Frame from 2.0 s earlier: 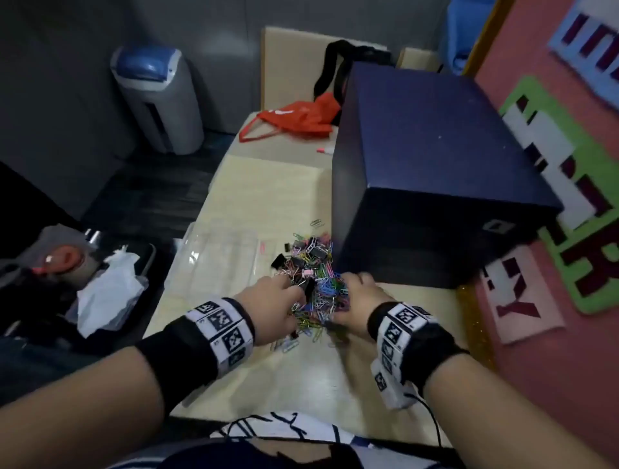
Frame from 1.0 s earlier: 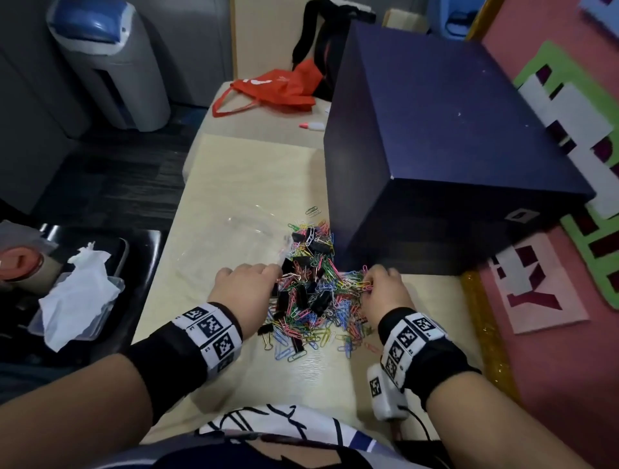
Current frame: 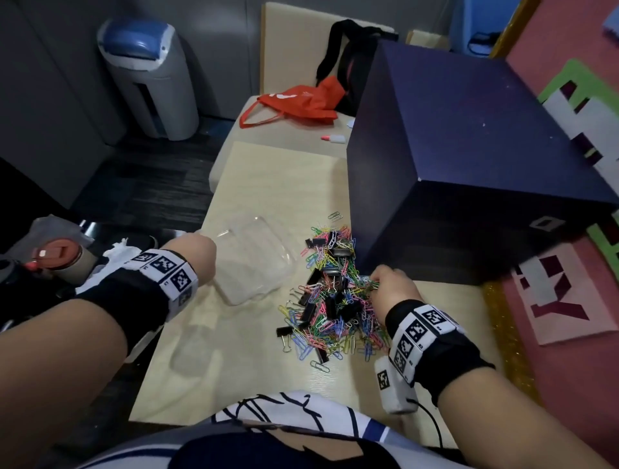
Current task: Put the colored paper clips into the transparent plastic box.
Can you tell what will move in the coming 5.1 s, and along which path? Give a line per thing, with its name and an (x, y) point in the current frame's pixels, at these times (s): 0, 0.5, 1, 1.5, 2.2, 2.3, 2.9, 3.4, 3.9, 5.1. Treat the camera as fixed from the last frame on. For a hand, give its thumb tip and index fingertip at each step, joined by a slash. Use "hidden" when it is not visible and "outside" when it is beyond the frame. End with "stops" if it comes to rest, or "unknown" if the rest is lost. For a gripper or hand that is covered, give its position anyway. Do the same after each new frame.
transparent plastic box: (250, 259) (259, 277) (254, 282) (253, 271) (257, 261) stops
bunch of colored paper clips: (368, 284) (356, 276) (282, 281) (271, 262) (271, 262) (271, 262) (271, 262) (271, 262) (271, 262) hidden
large black binder clip: hidden hidden hidden hidden (352, 308) (352, 308) (392, 287) (420, 286) stops
left hand: (203, 265)/(201, 262) (264, 274)/(257, 267) (242, 277)/(238, 285) (240, 272)/(232, 275) (335, 316)/(347, 293) (332, 313)/(337, 294) (325, 310)/(325, 288) (336, 319)/(344, 310) (332, 314)/(344, 309) (264, 265)/(265, 259)
right hand: (382, 296)/(372, 279) (371, 284)/(360, 269) (279, 265)/(282, 263) (354, 276)/(352, 275) (365, 332)/(372, 293) (365, 324)/(374, 291) (386, 292)/(391, 276) (371, 301)/(363, 289) (411, 288)/(401, 272) (357, 284)/(354, 274)

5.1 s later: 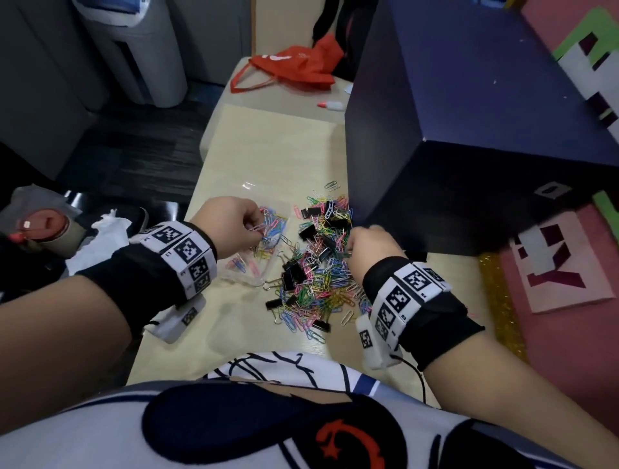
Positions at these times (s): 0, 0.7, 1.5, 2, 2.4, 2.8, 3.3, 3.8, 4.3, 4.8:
left hand: (258, 234)/(259, 229) (245, 242)/(250, 235) (252, 237)/(248, 236) (261, 261)/(259, 244) (251, 247)/(256, 243) (262, 245)/(257, 233) (296, 226)/(304, 220) (331, 247)/(334, 232) (353, 303)/(365, 281) (350, 303)/(362, 289)
right hand: (355, 254)/(351, 244) (294, 223)/(292, 215) (373, 263)/(373, 260) (394, 284)/(394, 264) (383, 275)/(378, 257) (388, 278)/(374, 260) (383, 278)/(372, 269) (392, 284)/(385, 275) (421, 267)/(420, 255) (390, 300)/(367, 270)

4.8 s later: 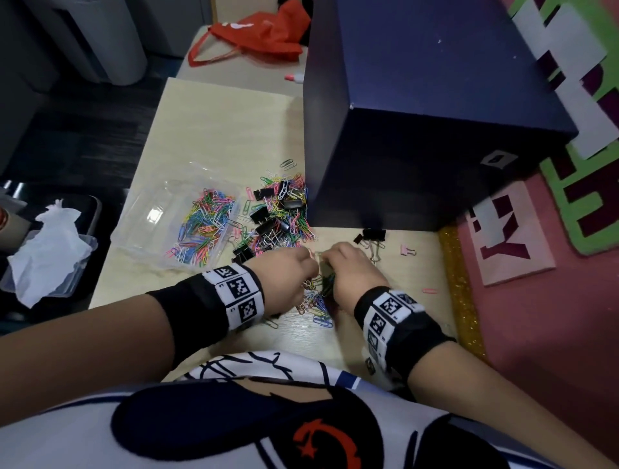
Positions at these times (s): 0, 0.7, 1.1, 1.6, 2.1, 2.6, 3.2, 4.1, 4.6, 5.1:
large black binder clip: (373, 236) (373, 236) (371, 241) (394, 243) (415, 245) (415, 245) (415, 245) (415, 238) (422, 237) (422, 237)
left hand: (301, 286)/(315, 271) (306, 294)/(324, 271) (308, 294)/(324, 270) (308, 295)/(325, 269) (308, 295)/(325, 270) (303, 286)/(315, 265) (291, 294)/(299, 273) (298, 278)/(300, 272) (294, 265)/(295, 256) (278, 258)/(279, 244)
right hand: (344, 280)/(322, 251) (374, 267)/(364, 253) (363, 251)/(367, 231) (397, 247)/(402, 235) (375, 287)/(367, 262) (411, 291)/(425, 283) (407, 270)/(420, 258) (411, 253)/(418, 243) (334, 281)/(323, 266) (306, 291)/(297, 266)

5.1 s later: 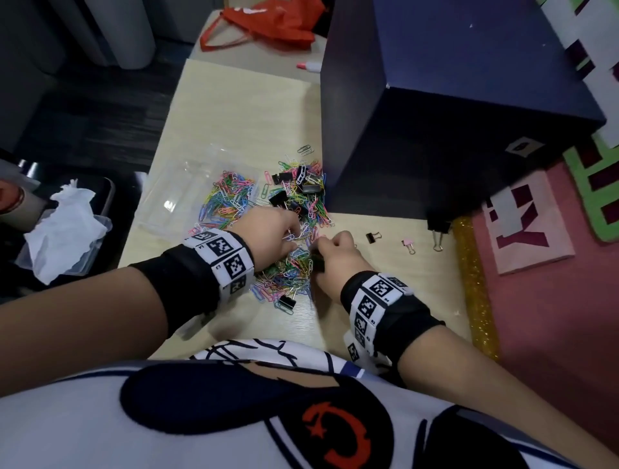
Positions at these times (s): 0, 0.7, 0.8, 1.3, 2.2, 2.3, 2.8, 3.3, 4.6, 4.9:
black binder clip: (286, 303) (286, 303) (286, 303) (286, 303) (286, 303) (285, 300) (294, 279) (410, 226) stops
left hand: (299, 240)/(300, 227) (203, 194)/(210, 186) (198, 201)/(204, 188) (200, 200)/(207, 188) (248, 269)/(263, 261) (246, 271)/(263, 260) (240, 278)/(260, 263) (255, 278)/(255, 263) (248, 258)/(256, 239) (244, 258)/(251, 249)
right hand: (324, 274)/(316, 250) (307, 219)/(308, 221) (286, 213)/(283, 212) (257, 187)/(256, 174) (288, 307)/(277, 289) (287, 303)/(276, 285) (282, 287)/(287, 268) (372, 252)/(366, 233) (309, 268)/(310, 260) (317, 258)/(309, 244)

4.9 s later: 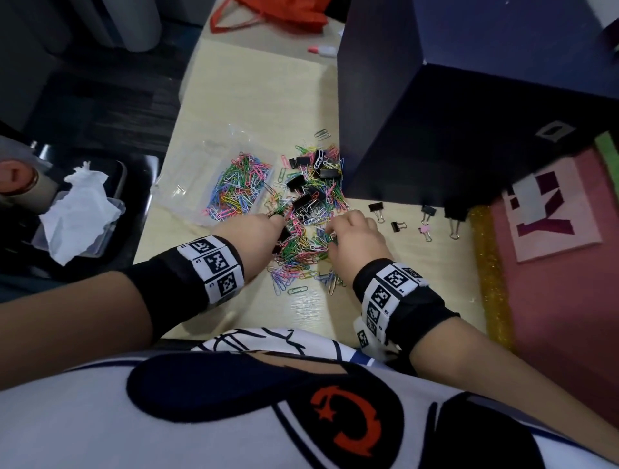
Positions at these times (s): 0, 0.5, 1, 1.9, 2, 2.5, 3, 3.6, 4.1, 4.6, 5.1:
large black binder clip: hidden hidden (312, 219) (422, 219) stops
left hand: (262, 241)/(269, 232) (264, 247)/(272, 240) (265, 250)/(271, 245) (288, 230)/(295, 222) (263, 234)/(268, 226) (249, 250)/(250, 243) (244, 254)/(251, 243) (322, 229)/(335, 214) (293, 218)/(310, 205) (268, 227)/(284, 215) (301, 225)/(307, 209)
right hand: (335, 242)/(326, 229) (289, 236)/(284, 212) (304, 230)/(313, 207) (362, 246)/(368, 223) (343, 244)/(343, 223) (305, 224)/(290, 206) (275, 226)/(273, 217) (384, 234)/(366, 225) (363, 235)/(358, 221) (328, 234)/(313, 220) (328, 234)/(318, 219)

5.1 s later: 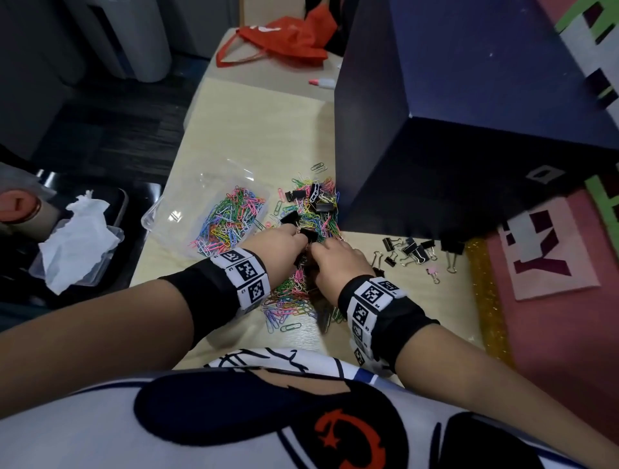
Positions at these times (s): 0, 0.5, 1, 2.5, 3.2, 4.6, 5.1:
left hand: (295, 260)/(302, 243) (268, 229)/(266, 202) (242, 230)/(246, 227) (278, 229)/(287, 222) (282, 258)/(284, 248) (341, 252)/(356, 232) (262, 253)/(280, 243)
right hand: (322, 269)/(313, 253) (346, 235)/(339, 230) (373, 248)/(382, 228) (327, 256)/(313, 241) (328, 246)/(324, 240) (403, 262)/(425, 248) (303, 256)/(299, 253)

